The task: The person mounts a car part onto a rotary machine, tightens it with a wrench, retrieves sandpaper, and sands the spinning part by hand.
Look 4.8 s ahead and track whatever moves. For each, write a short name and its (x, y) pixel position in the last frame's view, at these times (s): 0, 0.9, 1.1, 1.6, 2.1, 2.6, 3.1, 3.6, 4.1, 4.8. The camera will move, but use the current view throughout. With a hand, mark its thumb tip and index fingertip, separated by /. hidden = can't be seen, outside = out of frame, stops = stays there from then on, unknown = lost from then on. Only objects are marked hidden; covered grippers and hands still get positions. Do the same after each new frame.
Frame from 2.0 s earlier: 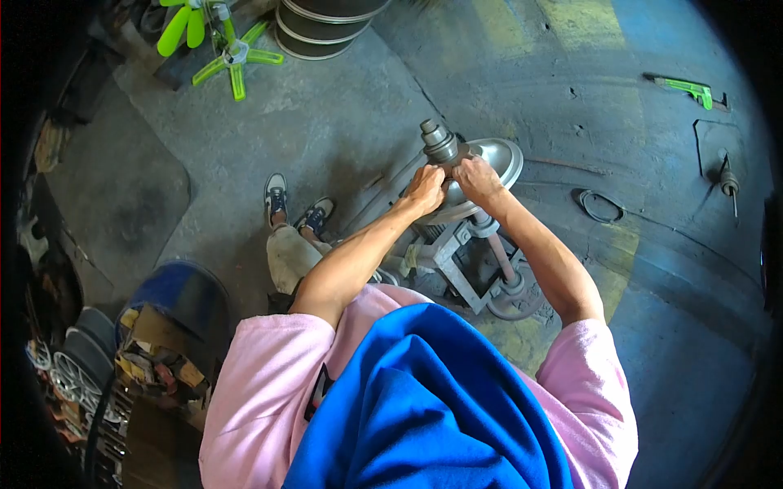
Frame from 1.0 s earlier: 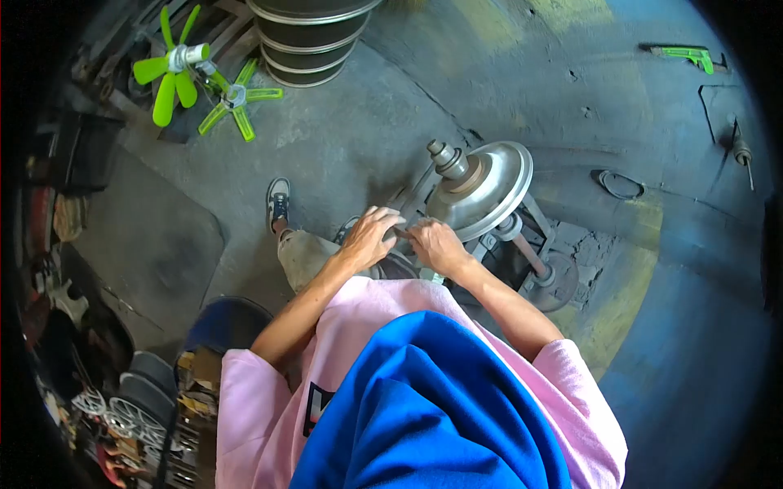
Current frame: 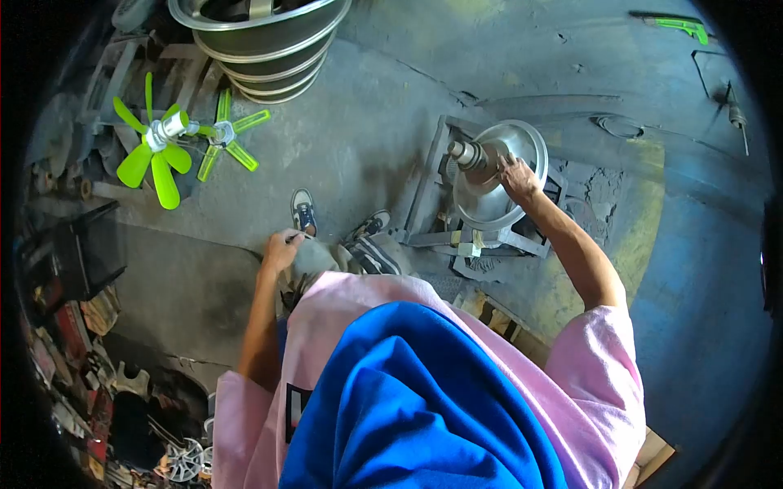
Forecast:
red sandpaper piece: (294, 237) (290, 249) (288, 253) hidden hidden hidden hidden hidden hidden hidden
left hand: (301, 236)/(299, 234) (298, 247)/(293, 244) (297, 250)/(291, 250) (299, 249)/(292, 248) (299, 249)/(290, 246) (294, 248)/(286, 246) (295, 249)/(289, 249) (298, 249)/(291, 249) (294, 250)/(286, 247) (292, 251)/(285, 252)
right hand: (505, 178)/(503, 168) (495, 179)/(497, 172) (501, 178)/(503, 173) (504, 174)/(508, 171) (506, 170)/(509, 165) (500, 171)/(505, 166) (501, 176)/(506, 168) (505, 177)/(508, 177) (505, 179)/(507, 179) (507, 181)/(511, 184)

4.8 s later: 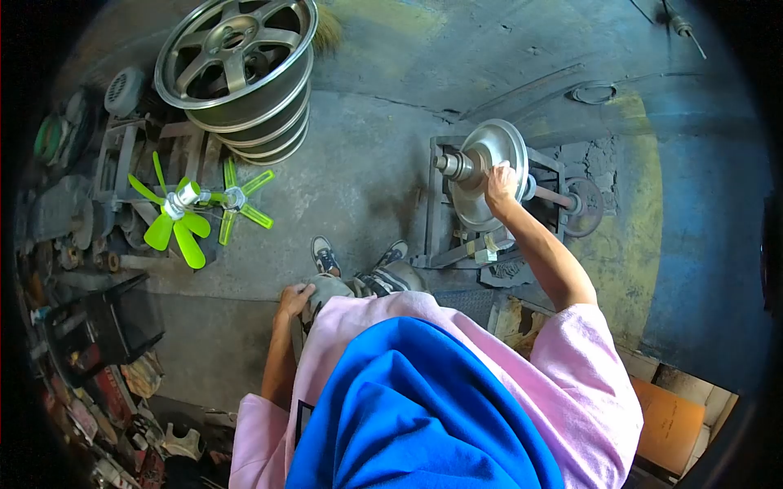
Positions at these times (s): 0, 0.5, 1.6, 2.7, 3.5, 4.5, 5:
red sandpaper piece: (492, 170) (504, 174) (457, 285) (498, 220) (526, 211) (479, 196) (518, 196)
red sandpaper piece: hidden hidden hidden (492, 218) (475, 182) (472, 169) (466, 150)
left hand: (313, 287)/(308, 291) (307, 284)/(302, 287) (324, 247)/(317, 248) (496, 208)/(489, 212) (478, 182)/(480, 157) (486, 185)/(479, 185) (485, 169)/(478, 160)
right hand: (493, 178)/(498, 179) (507, 182)/(509, 180) (457, 293)/(460, 294) (508, 228)/(495, 227) (533, 216)/(526, 213) (483, 193)/(482, 190) (516, 196)/(520, 198)

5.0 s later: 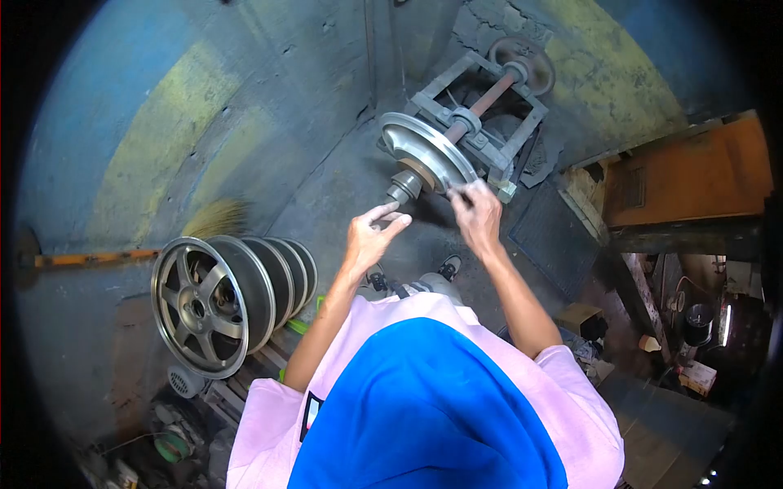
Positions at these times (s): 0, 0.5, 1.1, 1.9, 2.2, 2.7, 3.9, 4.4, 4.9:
red sandpaper piece: (456, 192) (459, 166) (453, 163) hidden hidden hidden hidden (456, 161) (463, 165)
red sandpaper piece: (380, 222) (357, 251) (351, 254) hidden hidden hidden hidden hidden hidden
left hand: (407, 221)/(398, 208) (378, 246)/(375, 242) (372, 253)/(367, 248) (368, 264)/(366, 259) (370, 266)/(368, 259) (383, 270)/(380, 263) (381, 278)/(376, 271) (377, 277)/(371, 274) (383, 276)/(376, 272)
right hand: (454, 195)/(459, 190) (463, 179)/(463, 168) (457, 176)/(457, 165) (457, 169)/(459, 163) (460, 170)/(463, 168) (467, 186)/(463, 171) (455, 177)/(448, 160) (463, 171)/(456, 159) (472, 176)/(460, 162)

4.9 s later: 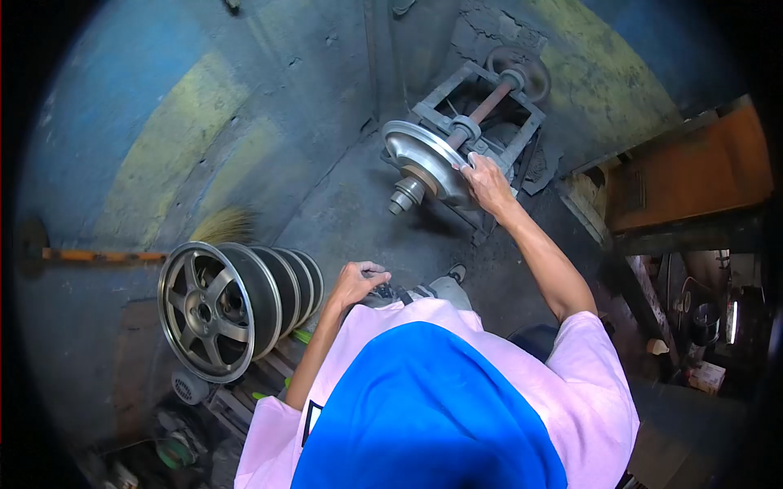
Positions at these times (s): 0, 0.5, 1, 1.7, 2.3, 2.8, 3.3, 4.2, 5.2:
red sandpaper piece: (462, 167) (459, 163) (460, 161) (466, 159) (464, 164) (461, 159) (462, 158) (465, 167) (445, 158)
right hand: (472, 177)/(460, 165) (469, 173)/(460, 160) (472, 169)/(463, 157) (468, 163)/(468, 157) (466, 166)/(469, 162) (462, 161)/(465, 155) (462, 161)/(464, 154) (464, 172)/(468, 168) (452, 167)/(451, 161)

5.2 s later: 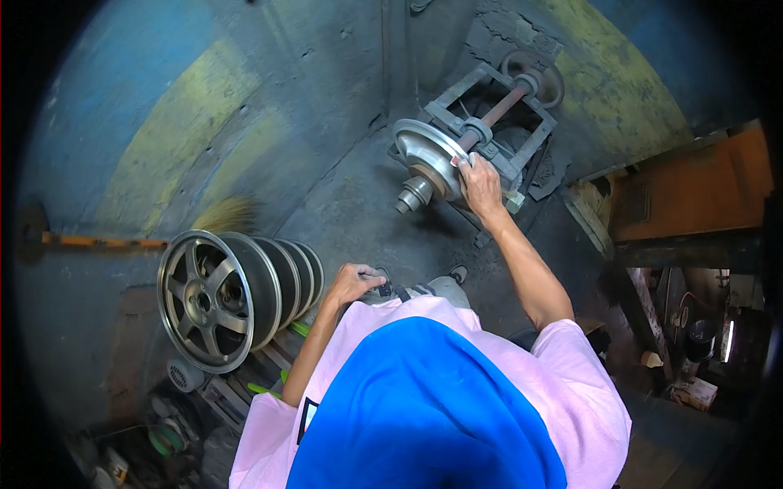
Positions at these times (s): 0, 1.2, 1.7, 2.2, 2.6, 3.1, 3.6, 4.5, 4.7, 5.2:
red sandpaper piece: (456, 161) (465, 160) (481, 175) (546, 260) (535, 233) (512, 234) (508, 242) (493, 237) (484, 246) (453, 257)
red sandpaper piece: hidden hidden hidden (425, 278) (463, 290) (461, 272) (492, 243) (475, 244) (465, 239) (440, 226)
left hand: (382, 281)/(375, 277) (374, 284)/(366, 280) (382, 282)/(376, 279) (432, 247)/(431, 262) (471, 280)/(468, 286) (456, 264)/(454, 260) (488, 241)/(488, 230) (491, 239)/(476, 228) (483, 250)/(468, 240) (450, 255)/(448, 244)
right hand: (463, 171)/(463, 164) (466, 164)/(474, 160) (484, 176)/(491, 173) (547, 267)/(552, 268) (536, 240)/(540, 238) (517, 241)/(521, 236) (511, 243)/(513, 237) (499, 242)/(494, 242) (491, 254)/(487, 250) (467, 267)/(455, 256)

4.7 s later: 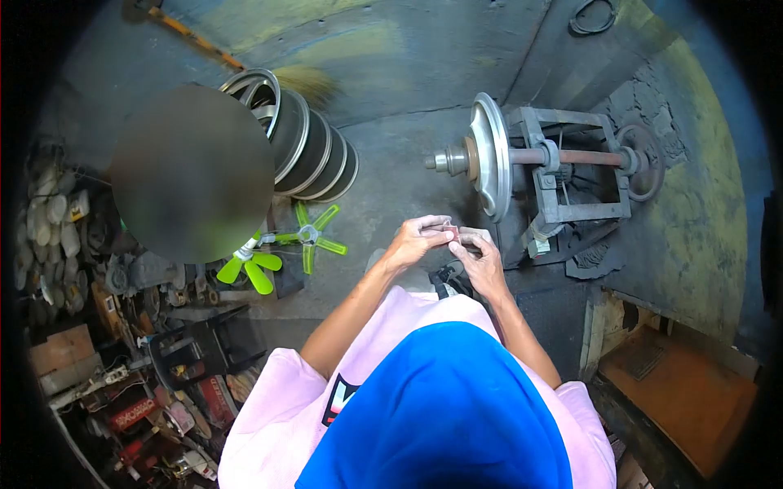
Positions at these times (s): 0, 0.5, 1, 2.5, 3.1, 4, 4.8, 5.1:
red sandpaper piece: (456, 233) (420, 218) (458, 152) (421, 155) (441, 155) (466, 167) stops
red sandpaper piece: (446, 215) (434, 188) (423, 164) (407, 165) hidden hidden hidden hidden
left hand: (451, 234)/(450, 220) (417, 212)/(428, 207) (431, 171)/(439, 151) (406, 153)/(417, 155) (445, 167)/(438, 156) (468, 174)/(466, 176) stops
right hand: (455, 245)/(457, 241) (421, 233)/(424, 220) (459, 172)/(462, 151) (411, 159)/(426, 163) (449, 155)/(453, 152) (473, 164)/(478, 163) (470, 166)/(477, 165) (471, 171)/(478, 169)

